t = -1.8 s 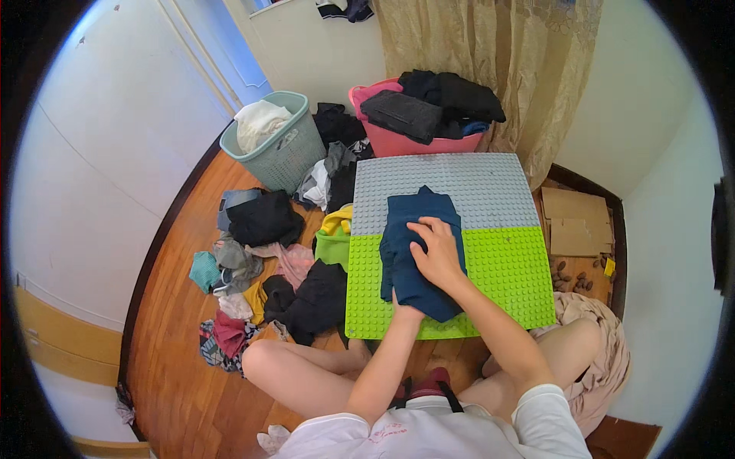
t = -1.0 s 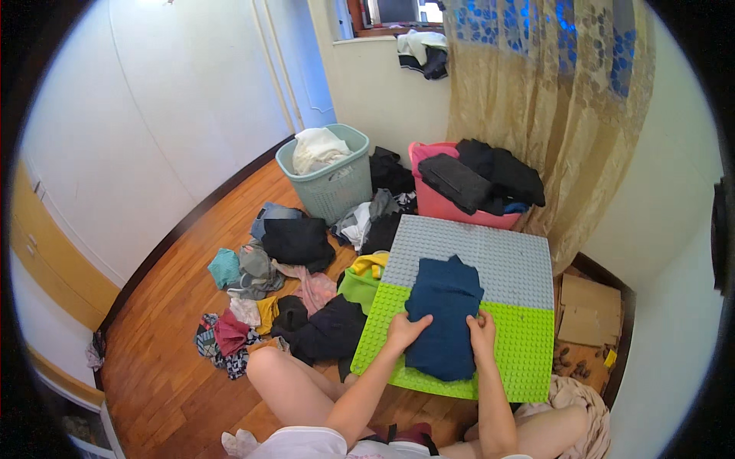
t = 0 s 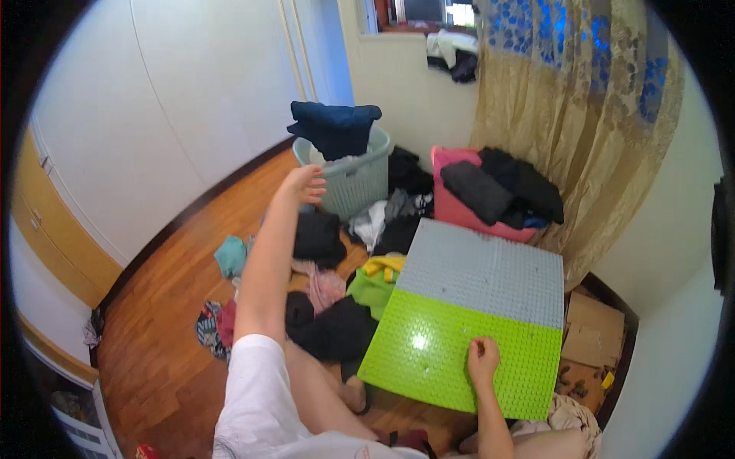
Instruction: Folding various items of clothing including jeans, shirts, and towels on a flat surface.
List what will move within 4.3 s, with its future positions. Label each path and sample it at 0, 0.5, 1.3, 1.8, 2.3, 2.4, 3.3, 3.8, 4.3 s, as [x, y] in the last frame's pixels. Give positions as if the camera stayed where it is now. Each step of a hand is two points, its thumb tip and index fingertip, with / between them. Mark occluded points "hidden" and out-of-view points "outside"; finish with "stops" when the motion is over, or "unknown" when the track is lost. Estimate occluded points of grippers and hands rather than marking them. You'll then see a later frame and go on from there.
folded navy blue garment: [334, 126] [344, 159] hidden hidden hidden hidden hidden hidden hidden
black long pants: [339, 329] [355, 329] [322, 208] [471, 315] [500, 295] [494, 303] [508, 336] [563, 267] [579, 272]
left hand: [320, 166]/[320, 174] [338, 329]/[330, 323] [298, 174]/[310, 160] [491, 305]/[494, 279] [502, 279]/[495, 260] [498, 258]/[494, 245] [581, 272]/[577, 256] [487, 279]/[487, 263] [514, 297]/[519, 274]
right hand: [475, 345]/[476, 345] [482, 348]/[482, 348] [474, 317]/[477, 311] [529, 294]/[529, 277] [561, 268]/[568, 247] [572, 270]/[579, 240] [568, 287]/[574, 259] [688, 208]/[693, 193] [693, 203]/[694, 193]

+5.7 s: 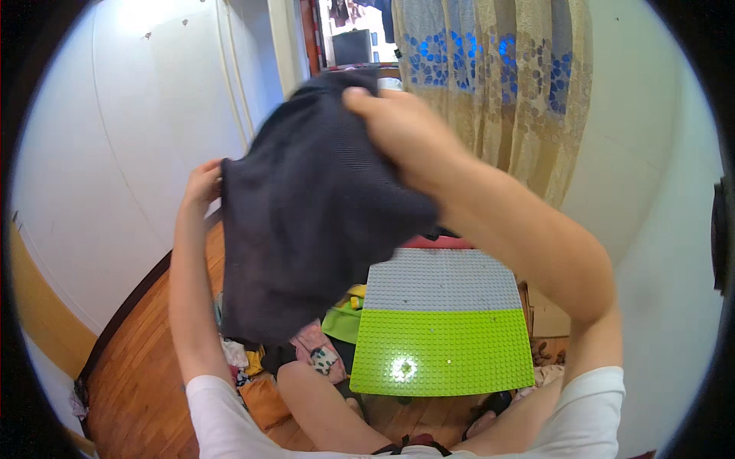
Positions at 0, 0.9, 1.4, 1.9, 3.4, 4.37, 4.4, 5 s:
black long pants: [310, 207] [463, 342] [462, 343] [438, 305] [427, 333] [430, 334] [433, 332] [478, 289]
left hand: [231, 164]/[235, 163] [354, 333]/[354, 336] [341, 330]/[351, 329] [287, 300]/[294, 294] [305, 321]/[307, 319] [432, 350]/[430, 350] [434, 348]/[432, 349] [442, 241]/[445, 232]
right hand: [354, 97]/[348, 114] [586, 307]/[582, 309] [582, 306]/[581, 308] [600, 276]/[589, 282] [528, 300]/[531, 296] [442, 324]/[438, 316] [444, 322]/[439, 315] [553, 227]/[529, 210]

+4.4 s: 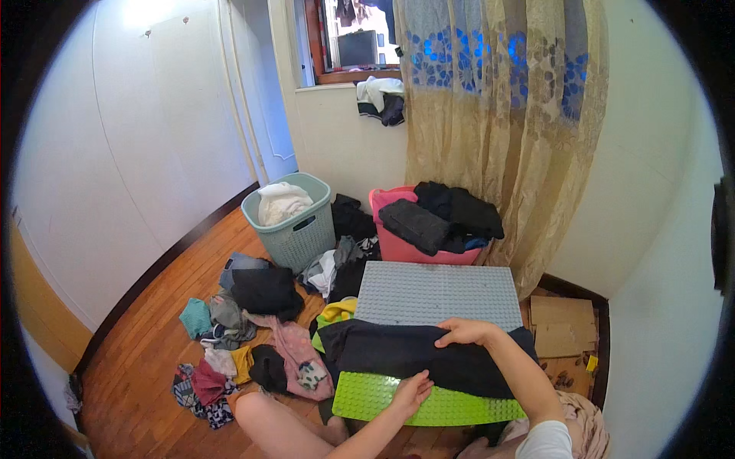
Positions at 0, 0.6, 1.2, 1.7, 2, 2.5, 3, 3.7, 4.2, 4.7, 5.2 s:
black long pants: [425, 353] [469, 328] [448, 196] [460, 263] [455, 285] [475, 172] [439, 356] [437, 348] [436, 347] [435, 347] [441, 380]
left hand: [425, 372]/[423, 372] [429, 279]/[435, 263] [381, 66]/[376, 69] [413, 217]/[404, 206] [389, 179]/[385, 166] [393, 106]/[390, 97] [383, 419]/[385, 412] [423, 360]/[427, 343] [410, 369]/[420, 352] [392, 393]/[405, 371] [401, 367]/[394, 372]
right hand: [437, 346]/[431, 338] [572, 262]/[543, 238] [561, 94]/[551, 87] [541, 219]/[543, 215] [548, 187]/[549, 170] [582, 152]/[586, 137] [483, 425]/[481, 417] [458, 358]/[460, 338] [446, 389]/[450, 357] [468, 396]/[465, 375] [483, 376]/[484, 375]

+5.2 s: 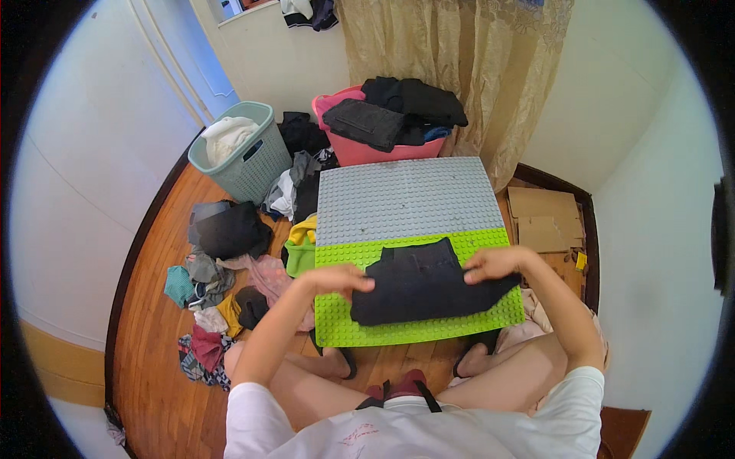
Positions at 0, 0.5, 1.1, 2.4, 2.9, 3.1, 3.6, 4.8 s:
black long pants: [425, 287] [417, 272] [416, 271] [242, 123] [221, 153] stops
black denim shorts: [252, 306] [252, 306] [252, 306] [252, 306] [252, 306] [256, 311] [251, 307] [372, 228]
left hand: [375, 282]/[371, 288] [404, 266]/[402, 243] [398, 279]/[394, 260] [205, 132]/[212, 129] [225, 263]/[229, 266] [261, 316]/[260, 319] [268, 314]/[263, 319] [422, 262]/[364, 177]
right hand: [467, 281]/[468, 279] [421, 263]/[423, 238] [419, 267]/[422, 244] unknown

